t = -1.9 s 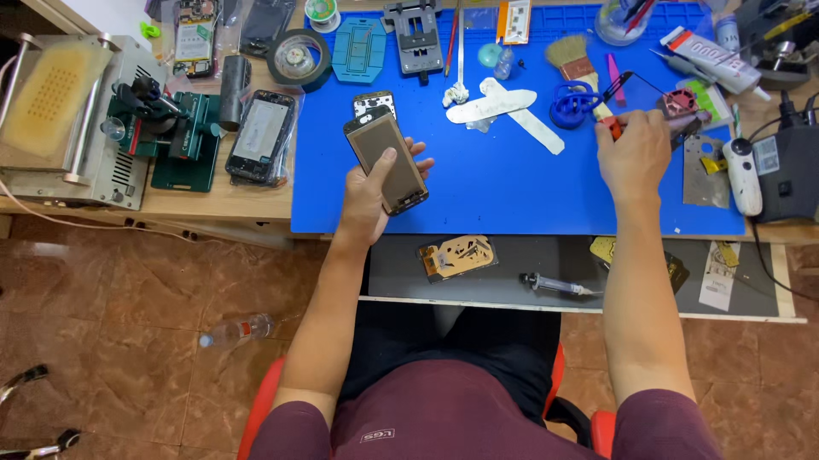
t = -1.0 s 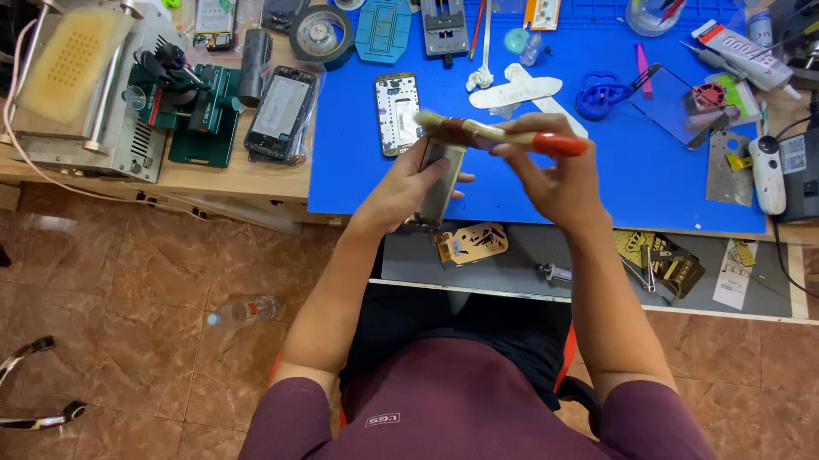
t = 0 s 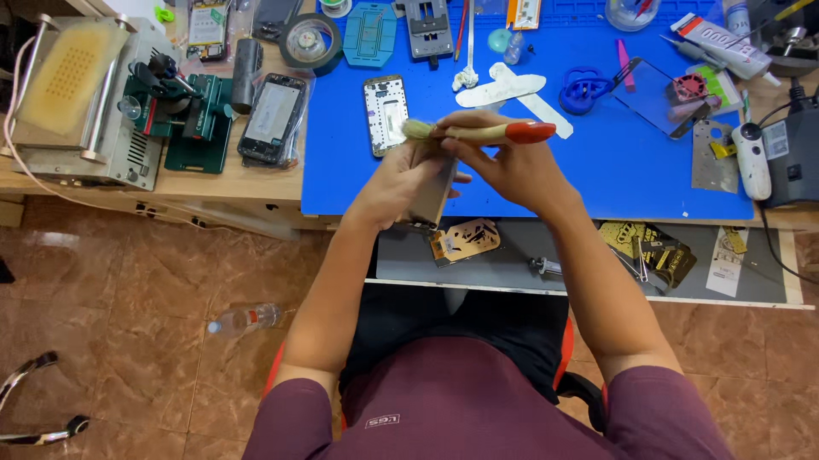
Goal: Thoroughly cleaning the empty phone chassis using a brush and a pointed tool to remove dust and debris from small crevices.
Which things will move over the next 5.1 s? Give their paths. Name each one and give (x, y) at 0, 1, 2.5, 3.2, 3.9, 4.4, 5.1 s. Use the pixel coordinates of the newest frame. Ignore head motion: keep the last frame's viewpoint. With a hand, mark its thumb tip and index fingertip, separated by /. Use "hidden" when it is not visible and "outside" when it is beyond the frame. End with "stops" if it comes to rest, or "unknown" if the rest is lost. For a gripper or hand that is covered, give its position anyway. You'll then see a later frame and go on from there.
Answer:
phone display panel: (433, 192) (411, 170) (421, 164) (415, 169) (382, 127) (379, 127) (371, 124)
red-tipped paintbrush: (476, 133) (502, 132) (447, 216) (492, 113) (524, 146) (471, 201) (514, 169)
left hand: (443, 158)/(457, 135) (421, 141)/(426, 143) (378, 110)/(457, 140) (422, 132)/(451, 129) (353, 97)/(374, 70) (366, 101)/(367, 75) (333, 106)/(343, 90)
right hand: (448, 140)/(442, 128) (464, 132)/(461, 113) (427, 230)/(396, 216) (459, 119)/(457, 91) (490, 143)/(485, 142) (443, 198)/(442, 170) (480, 164)/(481, 158)

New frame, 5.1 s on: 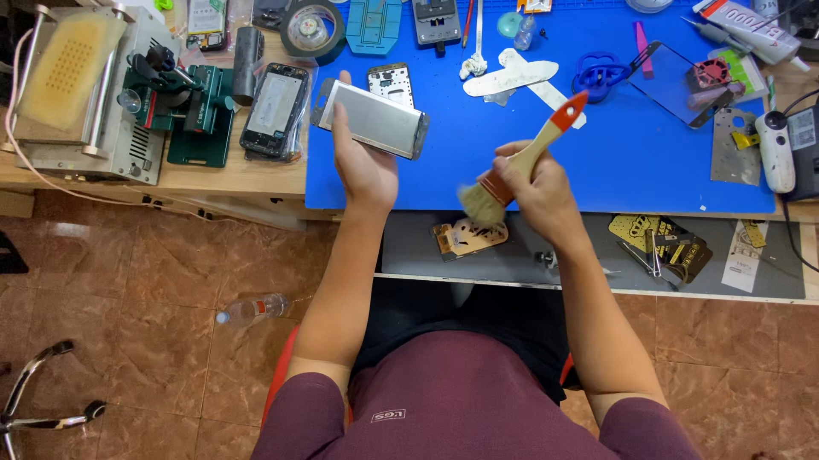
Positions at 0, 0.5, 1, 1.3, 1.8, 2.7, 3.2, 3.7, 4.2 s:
phone display panel: (371, 119) (414, 108) (418, 107) (408, 102) (408, 107) (407, 12) (591, 3) outside outside
red-tipped paintbrush: (521, 164) (566, 154) (484, 185) (551, 145) (595, 118) (583, 143) (581, 136) (575, 150) (578, 154)
left hand: (331, 101)/(342, 83) (400, 130)/(378, 118) (400, 144)/(390, 126) (407, 136)/(395, 120) (400, 131)/(391, 113) (429, 46)/(386, 15) (603, 32)/(561, 12) (621, 26)/(579, 5) (636, 25)/(585, 16)
right hand: (486, 159)/(487, 152) (524, 147)/(532, 121) (463, 205)/(453, 186) (555, 151)/(557, 137) (609, 125)/(603, 113) (599, 141)/(593, 131) (601, 142)/(600, 128) (597, 148)/(595, 144) (597, 152)/(594, 147)

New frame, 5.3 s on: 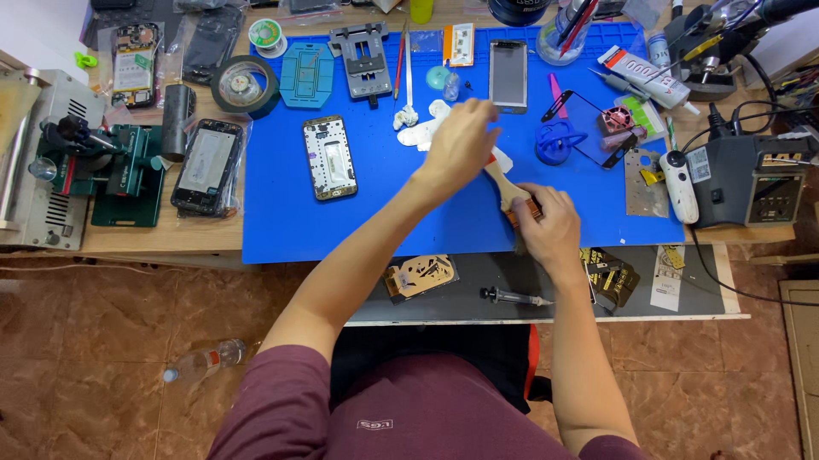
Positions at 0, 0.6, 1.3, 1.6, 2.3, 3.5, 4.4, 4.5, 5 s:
red-tipped paintbrush: (509, 195) (509, 197) (509, 197) (509, 197) (509, 197) (509, 197) (366, 108) (344, 108) (357, 113)
empty phone chassis: (329, 157) (329, 157) (329, 157) (329, 157) (329, 157) (327, 152) (276, 148) (270, 147) (268, 148)
pair of flat white strips: (425, 130) (439, 126) (433, 121) (433, 125) (452, 111) (580, 187) stops
left hand: (495, 131)/(492, 119) (333, 148)/(300, 133) (332, 166)/(297, 149) (321, 164)/(299, 153) (310, 170)/(299, 158) (354, 158)/(300, 145) (304, 166)/(250, 144) (298, 165)/(246, 144) (300, 166)/(242, 146)
right hand: (516, 195)/(519, 186) (458, 136)/(463, 103) (455, 147)/(461, 116) (456, 146)/(460, 110) (492, 128)/(481, 111) (621, 215)/(602, 188) (362, 121)/(350, 103) (331, 114)/(326, 106) (348, 130)/(340, 117)

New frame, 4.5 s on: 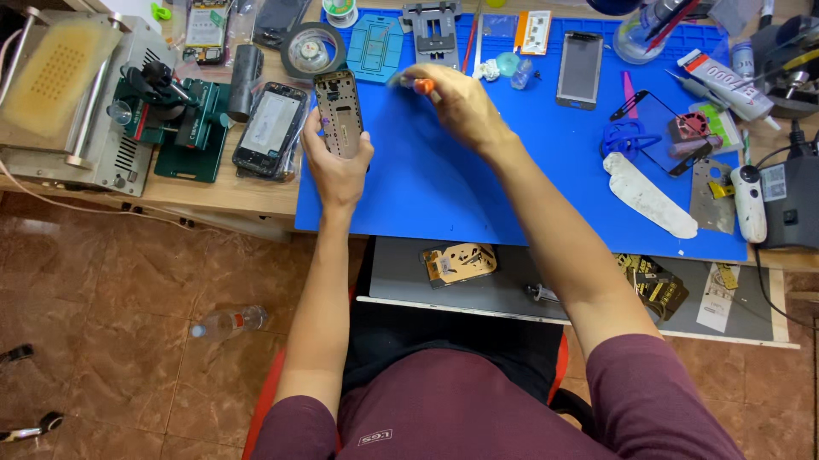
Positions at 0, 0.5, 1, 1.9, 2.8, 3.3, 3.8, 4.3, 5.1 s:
red-tipped paintbrush: (415, 84) (425, 91) (473, 110) (497, 163) (398, 212) (552, 123) (514, 131) (514, 136) (736, 131)
star-shaped metal pry tool: (502, 134) (502, 134) (502, 134) (502, 134) (502, 134) (502, 134) (510, 148) (513, 157) (565, 150)
right hand: (411, 86)/(405, 78) (421, 106)/(417, 91) (467, 116)/(449, 102) (508, 180)/(469, 162) (408, 210)/(373, 211) (543, 134)/(531, 112) (502, 162)/(514, 140) (511, 176)/(520, 142) (717, 137)/(738, 139)

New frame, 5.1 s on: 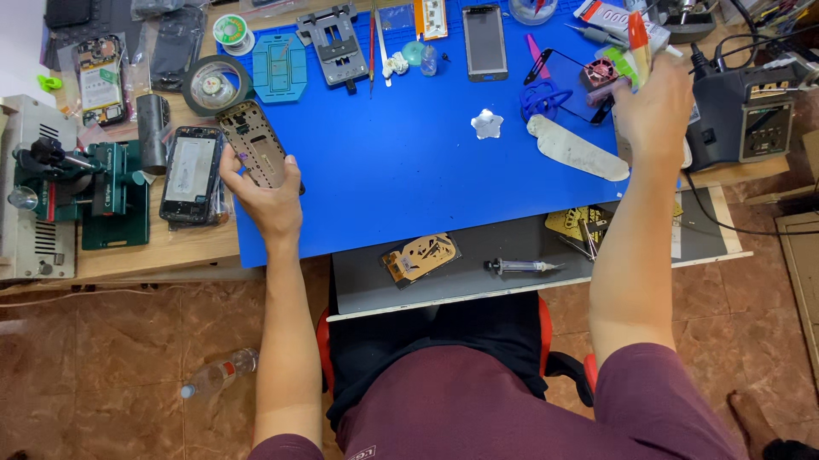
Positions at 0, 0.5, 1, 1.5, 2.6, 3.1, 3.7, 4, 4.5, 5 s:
red-tipped paintbrush: (642, 66) (671, 107) (473, 193) (377, 119) (467, 149) (509, 157) (448, 191) (389, 139) (372, 95) (375, 137)
empty phone chassis: (256, 146) (254, 146) (252, 146) (250, 145) (250, 148) (251, 149) (249, 149) (242, 151) (227, 153) (218, 156)
black-framed phone glass: (571, 86) (562, 83) (414, 264) stops
left hand: (290, 159)/(233, 146) (287, 159)/(227, 148) (286, 159)/(227, 149) (285, 157)/(225, 149) (289, 154)/(222, 146) (290, 156)/(223, 147) (289, 153)/(222, 145) (279, 160)/(219, 153) (229, 159)/(201, 145) (218, 159)/(196, 133)
right hand: (621, 77)/(641, 75) (625, 95)/(633, 89) (454, 204)/(456, 213) (388, 129)/(359, 118) (454, 160)/(432, 144) (492, 171)/(481, 152) (428, 196)/(423, 187) (378, 137)/(375, 137) (357, 89)/(353, 82) (360, 137)/(357, 135)

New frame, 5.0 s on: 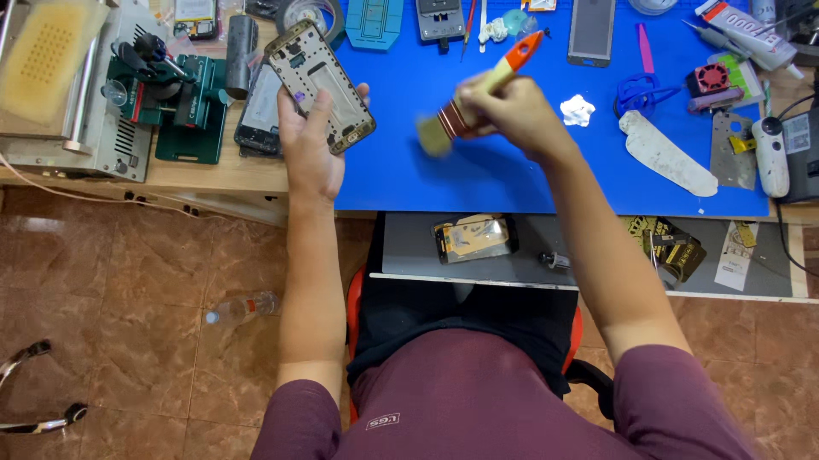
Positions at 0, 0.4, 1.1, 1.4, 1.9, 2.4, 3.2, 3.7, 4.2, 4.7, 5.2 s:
red-tipped paintbrush: (476, 100) (402, 127) (403, 141) (539, 115) (558, 196) (559, 176) (614, 116) (578, 158) (567, 159) stops
empty phone chassis: (320, 86) (272, 93) (329, 84) (336, 95) (382, 98) (420, 101) (430, 114) (438, 109) (452, 108) (441, 109) (428, 118)
left hand: (322, 88)/(303, 59) (278, 97)/(248, 65) (345, 92)/(316, 53) (347, 100)/(320, 63) (391, 101)/(378, 70) (400, 90)/(421, 68) (400, 98)/(441, 80) (407, 93)/(449, 75) (421, 91)/(465, 78) (411, 95)/(454, 78) (397, 104)/(437, 87)
right hand: (463, 95)/(456, 94) (391, 125)/(388, 127) (386, 146)/(387, 142) (522, 113)/(518, 131) (545, 193)/(534, 201) (547, 170)/(536, 169) (606, 106)/(600, 106) (516, 145)/(518, 135) (464, 160)/(470, 151) (562, 96)/(561, 88) (610, 33)/(606, 49)

